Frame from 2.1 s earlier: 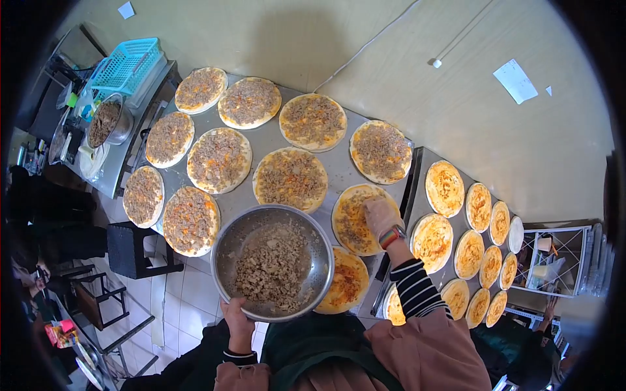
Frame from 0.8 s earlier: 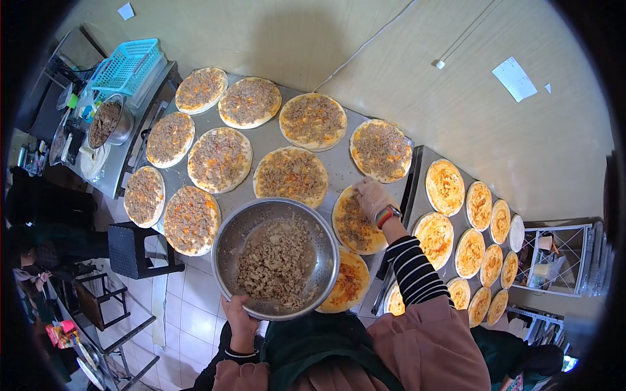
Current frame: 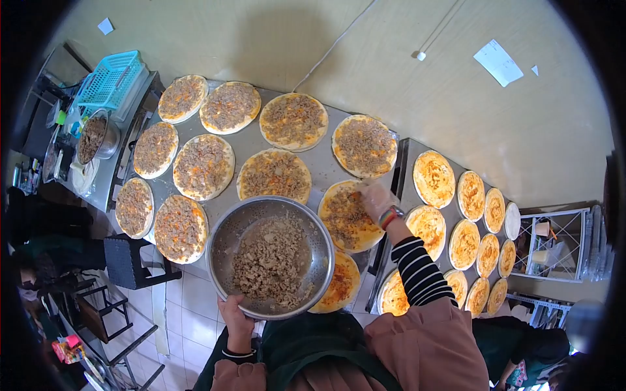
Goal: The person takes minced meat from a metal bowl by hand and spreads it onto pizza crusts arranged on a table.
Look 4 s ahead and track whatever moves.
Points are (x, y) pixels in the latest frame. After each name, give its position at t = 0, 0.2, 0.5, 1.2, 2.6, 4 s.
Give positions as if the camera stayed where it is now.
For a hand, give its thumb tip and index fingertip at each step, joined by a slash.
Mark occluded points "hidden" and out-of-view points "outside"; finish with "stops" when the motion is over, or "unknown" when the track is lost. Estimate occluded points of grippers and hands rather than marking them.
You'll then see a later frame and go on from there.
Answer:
large metal bowl of minced meat: (271, 258) (274, 258) (272, 259) (287, 253) (329, 251) (275, 252)
left hand: (240, 297)/(231, 280) (241, 298)/(231, 280) (241, 300)/(232, 283) (256, 289)/(247, 272) (294, 281)/(288, 256) (244, 289)/(233, 269)
right hand: (365, 194)/(360, 192) (364, 197)/(358, 193) (380, 211)/(375, 204) (375, 236)/(370, 230) (327, 265)/(333, 263) (382, 212)/(382, 208)

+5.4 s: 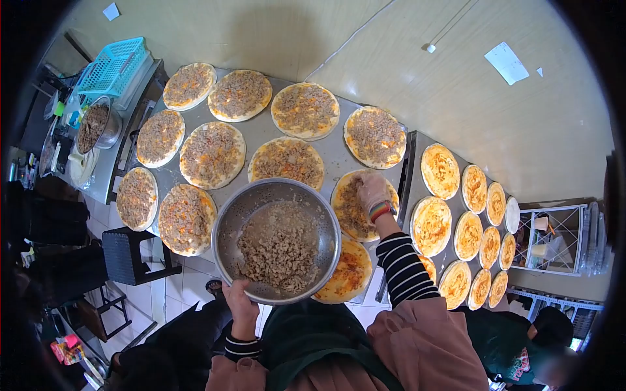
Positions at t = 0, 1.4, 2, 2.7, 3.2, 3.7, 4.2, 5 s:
large metal bowl of minced meat: (277, 240) (329, 239) (329, 243) (331, 241) (296, 239) (278, 233) (271, 229) (259, 232)
left hand: (245, 282)/(234, 263) (294, 271)/(284, 248) (294, 274)/(285, 250) (296, 269)/(289, 251) (260, 274)/(253, 261) (239, 267)/(231, 250) (232, 263)/(223, 243) (225, 271)/(217, 252)
right hand: (359, 184)/(357, 179) (323, 268)/(314, 257) (336, 259)/(331, 253) (391, 223)/(385, 229) (396, 193)/(393, 187) (387, 223)/(385, 215) (365, 221)/(362, 215) (353, 181)/(352, 179)

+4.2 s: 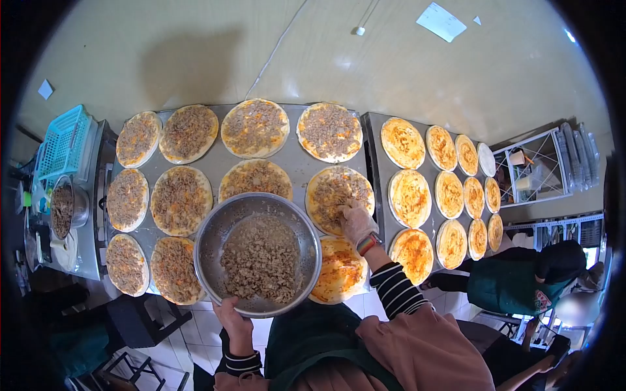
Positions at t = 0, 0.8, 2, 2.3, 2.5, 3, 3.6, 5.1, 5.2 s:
large metal bowl of minced meat: (258, 255) (248, 262) (265, 266) (273, 265) (276, 266) (297, 252) (314, 250) (285, 268) (283, 268)
left hand: (234, 299)/(219, 282) (230, 309)/(216, 293) (251, 317)/(238, 304) (261, 316)/(246, 303) (264, 316)/(245, 301) (281, 299)/(262, 285) (294, 294)/(273, 275) (269, 316)/(248, 301) (268, 316)/(247, 301)
right hand: (343, 217)/(339, 211) (319, 183)/(319, 181) (355, 224)/(353, 220) (335, 198)/(331, 195) (342, 190)/(337, 188) (325, 273)/(320, 261) (341, 263)/(329, 257) (358, 178)/(357, 176) (364, 184)/(363, 180)

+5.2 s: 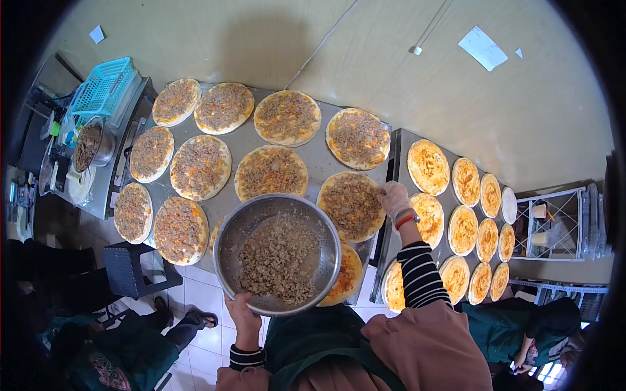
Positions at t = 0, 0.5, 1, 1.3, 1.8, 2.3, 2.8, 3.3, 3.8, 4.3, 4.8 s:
large metal bowl of minced meat: (277, 254) (278, 253) (275, 253) (272, 255) (289, 255) (306, 282) (328, 281) (307, 294) (301, 293) (289, 300) (287, 300)
left hand: (247, 295)/(233, 276) (247, 294)/(233, 273) (245, 294)/(233, 275) (244, 295)/(232, 274) (253, 287)/(248, 268) (261, 299)/(272, 293) (293, 313)/(298, 303) (289, 332)/(293, 320) (282, 327)/(285, 314) (268, 333)/(270, 315) (262, 331)/(265, 317)
right hand: (379, 196)/(379, 192) (373, 229)/(370, 220) (354, 221)/(347, 216) (359, 208)/(353, 202) (348, 241)/(348, 224) (378, 262)/(372, 240) (281, 291)/(283, 279) (327, 324)/(309, 299) (296, 324)/(290, 312) (283, 326)/(277, 315) (269, 321)/(271, 310)

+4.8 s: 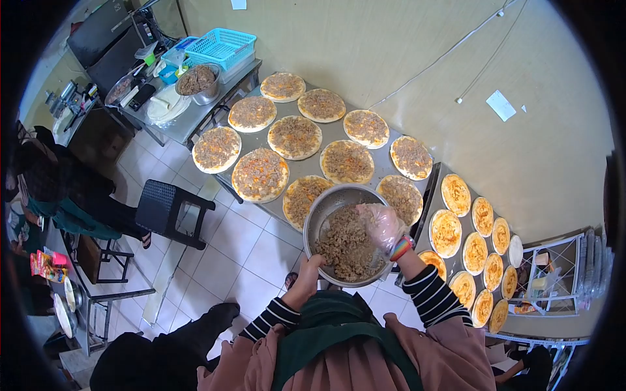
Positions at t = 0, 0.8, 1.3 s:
large metal bowl of minced meat: (351, 235) (344, 262) (306, 275)
left hand: (320, 260)/(323, 251) (318, 289)/(318, 279) (287, 309)/(288, 299)
right hand: (359, 214)/(358, 213) (367, 238)/(365, 242) (385, 222)/(384, 219)

